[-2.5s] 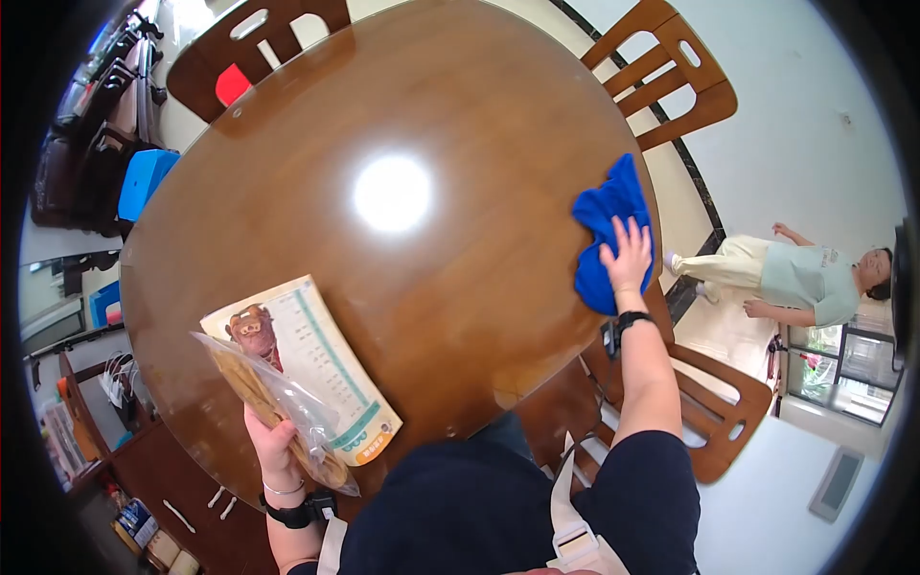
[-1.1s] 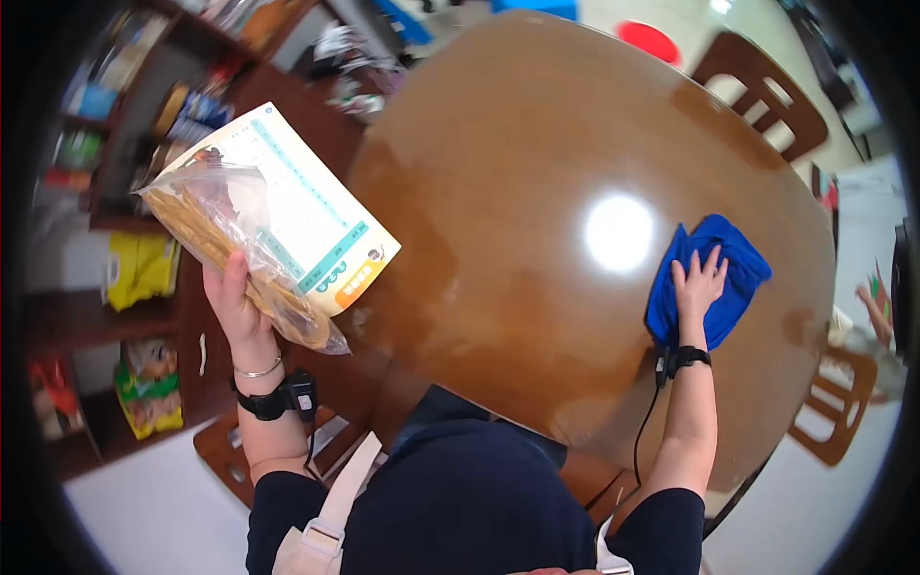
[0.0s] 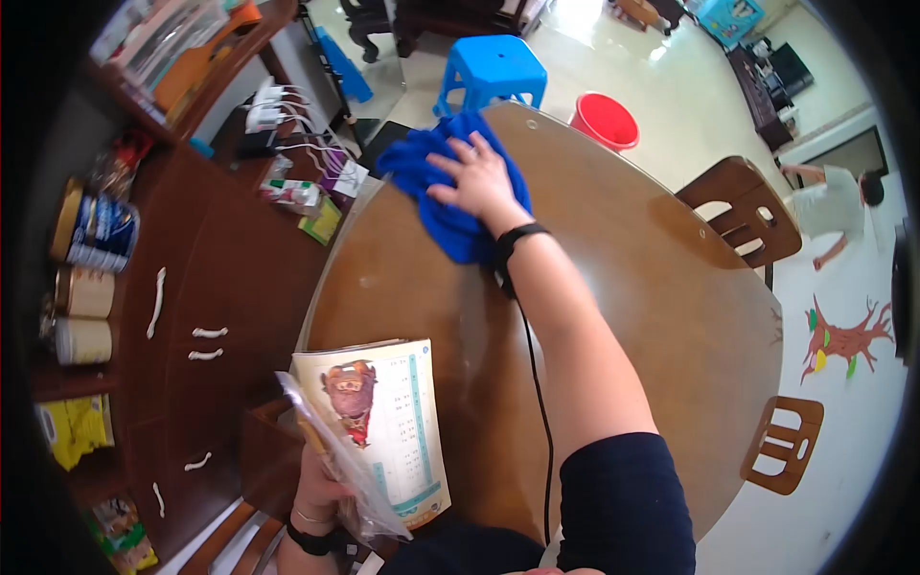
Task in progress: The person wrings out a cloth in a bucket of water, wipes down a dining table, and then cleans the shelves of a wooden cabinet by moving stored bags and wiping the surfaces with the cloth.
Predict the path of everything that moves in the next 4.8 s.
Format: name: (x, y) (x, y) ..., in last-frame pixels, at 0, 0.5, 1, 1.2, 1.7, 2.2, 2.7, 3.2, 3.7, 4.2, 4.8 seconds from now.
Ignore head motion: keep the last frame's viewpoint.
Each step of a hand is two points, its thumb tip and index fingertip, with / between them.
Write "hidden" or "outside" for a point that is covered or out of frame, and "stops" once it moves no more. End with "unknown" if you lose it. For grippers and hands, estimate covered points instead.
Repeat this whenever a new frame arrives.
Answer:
blue cloth: (454, 184) (690, 262) (620, 272) (543, 294) (750, 309) (737, 476) (690, 525) (550, 491) (695, 530) (684, 533) (652, 525)
booklet with bag of dried tofu sticks: (367, 436) (415, 390) (451, 432) (488, 441) (594, 449) (679, 462) (561, 437) (543, 495) (704, 446) (588, 370) (586, 371)
left hand: (355, 482)/(341, 418) (415, 416)/(393, 366) (472, 484)/(451, 411) (488, 470)/(473, 432) (603, 478)/(604, 450) (705, 492)/(690, 444) (560, 517)/(549, 449) (555, 542)/(546, 481) (725, 457)/(724, 425) (614, 371)/(578, 336) (516, 406)/(505, 361)
right hand: (432, 191)/(433, 156) (685, 273)/(696, 253) (585, 309)/(585, 276) (541, 337)/(527, 318) (744, 300)/(753, 287) (746, 463)/(757, 460) (683, 504)/(703, 496) (510, 536)/(505, 518) (683, 531)/(697, 521) (678, 547)/(705, 526) (648, 522)/(660, 506)

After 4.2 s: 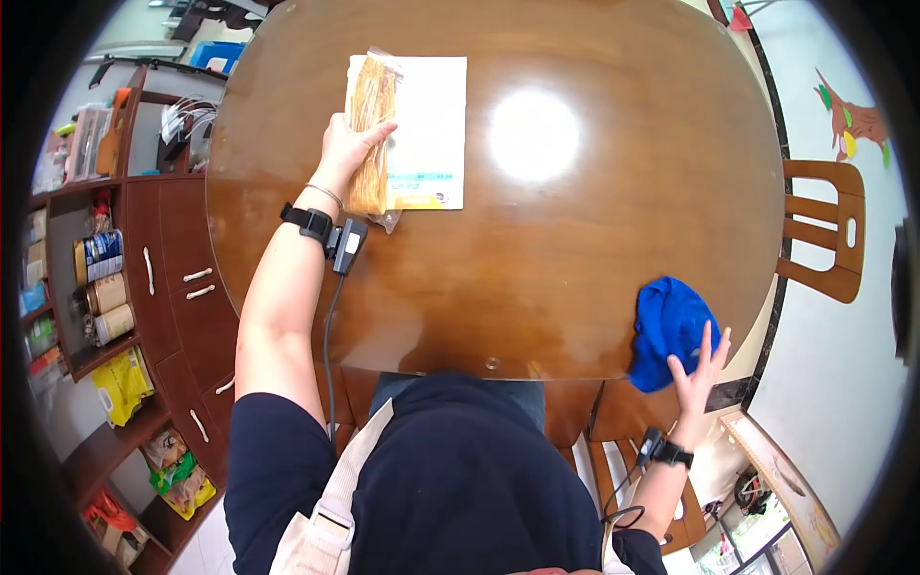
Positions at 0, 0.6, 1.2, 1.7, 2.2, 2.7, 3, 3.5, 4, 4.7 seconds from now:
blue cloth: (671, 331) (589, 308) (404, 344) (293, 315) (302, 326) (285, 314) (248, 284) (230, 281) (232, 281) (248, 292)
left hand: (394, 119)/(358, 111) (285, 184)/(239, 156) (211, 293)/(226, 293) (238, 330)/(244, 322) (230, 311)/(239, 306) (240, 298)/(242, 310) (244, 300)/(239, 308) (240, 305)/(239, 308) (240, 307)/(241, 308) (210, 235)/(214, 237)
right hand: (670, 353)/(702, 320) (584, 305)/(590, 277) (399, 359)/(379, 325) (297, 338)/(270, 320) (319, 377)/(291, 366) (294, 364)/(272, 357) (247, 317)/(230, 305) (237, 317)/(222, 304) (234, 316)/(220, 305) (251, 290)/(247, 265)

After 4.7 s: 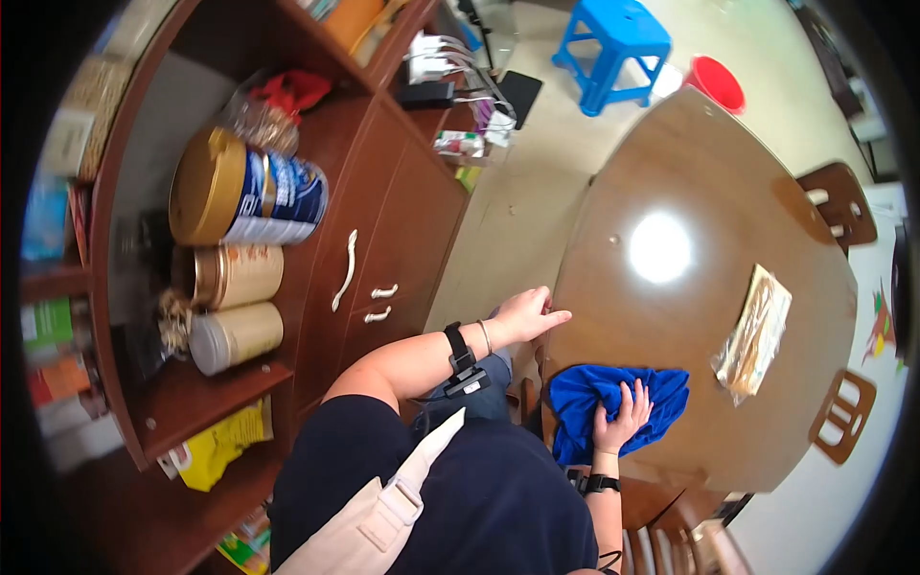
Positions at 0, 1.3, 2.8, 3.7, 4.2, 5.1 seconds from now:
blue cloth: (612, 407) (588, 437) (565, 439) (562, 441) (563, 436) (498, 423)
left hand: (566, 312)/(544, 303) (585, 276)/(572, 278) (574, 261)/(551, 281) (610, 232)/(580, 238) (602, 220)/(557, 222) (614, 220)/(579, 228)
right hand: (605, 402)/(624, 381) (576, 447)/(602, 460) (554, 456)/(569, 466) (555, 458)/(566, 472) (555, 458)/(561, 470) (493, 428)/(508, 434)

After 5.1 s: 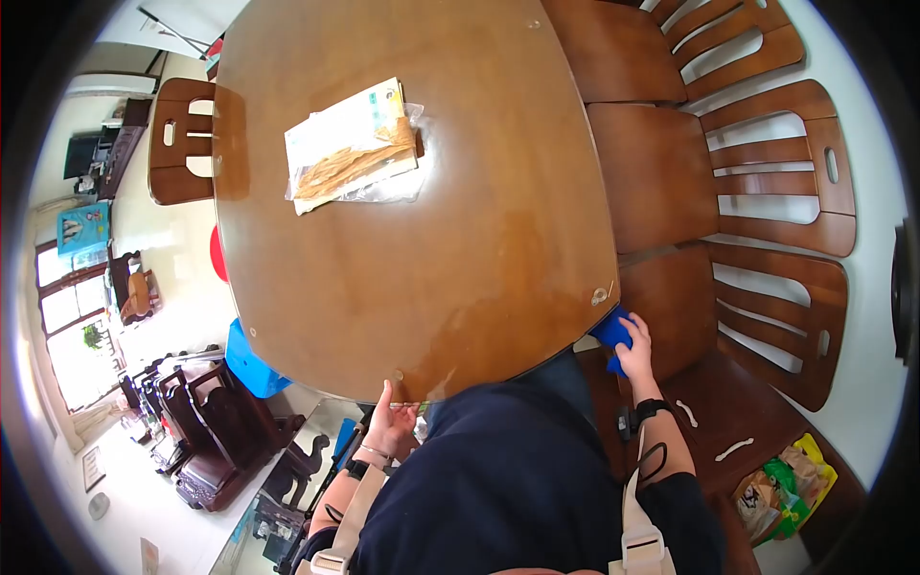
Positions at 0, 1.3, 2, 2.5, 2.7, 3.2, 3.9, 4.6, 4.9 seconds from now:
blue cloth: (615, 336) (578, 357) (595, 347) (594, 348) (600, 355) (540, 366) (522, 324) (631, 299) (574, 338)
left hand: (383, 376)/(410, 388) (372, 369)/(404, 390) (385, 382)/(409, 397) (379, 387)/(399, 402) (382, 390)/(395, 413) stops
right hand: (621, 339)/(623, 315) (584, 341)/(587, 329) (601, 333)/(607, 328) (602, 332)/(609, 328) (614, 344)/(615, 331) (557, 352)/(538, 340) (543, 335)/(535, 331) (655, 300)/(649, 278) (598, 333)/(582, 315)

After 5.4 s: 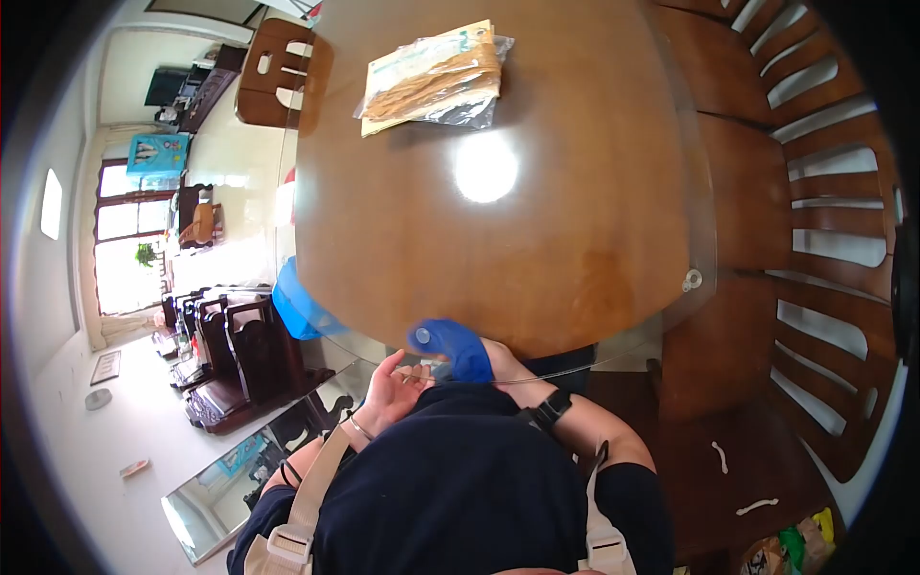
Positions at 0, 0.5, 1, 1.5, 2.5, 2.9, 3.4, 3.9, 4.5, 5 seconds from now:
blue cloth: (453, 349) (591, 318) (604, 376) (599, 368) (658, 333) (688, 313) (676, 311) (680, 307) (573, 272) (319, 231)
clear glass tabletop cover: (489, 144) (492, 147) (480, 156) (472, 141) (477, 115) (468, 103) (452, 120) (455, 127) (448, 116) (448, 116)
left hand: (400, 347)/(408, 366) (404, 343)/(426, 355) (415, 344)/(423, 348) (429, 346)/(428, 346) (426, 350)/(429, 349) (431, 350)/(437, 351) (429, 353)/(429, 356) (425, 360)/(429, 367) (416, 325)/(416, 323) (449, 354)/(443, 281)
right hand: (474, 315)/(449, 314) (621, 312)/(601, 292) (635, 357)/(612, 344) (612, 329)/(598, 342) (671, 295)/(681, 286) (679, 263)/(685, 282) (673, 260)/(669, 281) (666, 259)/(670, 282) (650, 186)/(637, 195) (156, 259)/(207, 240)

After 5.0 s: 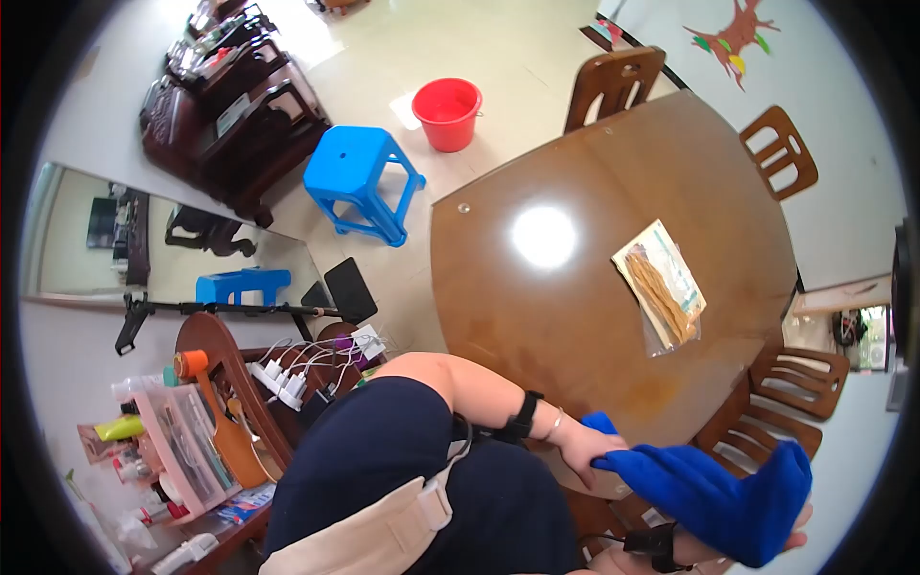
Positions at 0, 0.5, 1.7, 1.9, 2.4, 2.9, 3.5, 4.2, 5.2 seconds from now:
blue cloth: (712, 492) (575, 402) (497, 182) (506, 215) (594, 156) (429, 232) (347, 283) (286, 273) (275, 327)
left hand: (591, 481)/(630, 458) (512, 399)/(534, 404) (476, 184)/(502, 166) (493, 242)/(528, 232) (579, 170)/(600, 159) (452, 225)/(449, 242) (372, 270)/(377, 271) (272, 254)/(267, 267) (309, 375)/(305, 401)
right hand: (735, 497)/(727, 491) (595, 411)/(628, 394) (513, 250)/(522, 234) (521, 275)/(540, 261) (454, 245)/(466, 246) (394, 255)/(405, 283) (311, 280)/(318, 292) (292, 280)/(288, 302) (216, 346)/(233, 356)

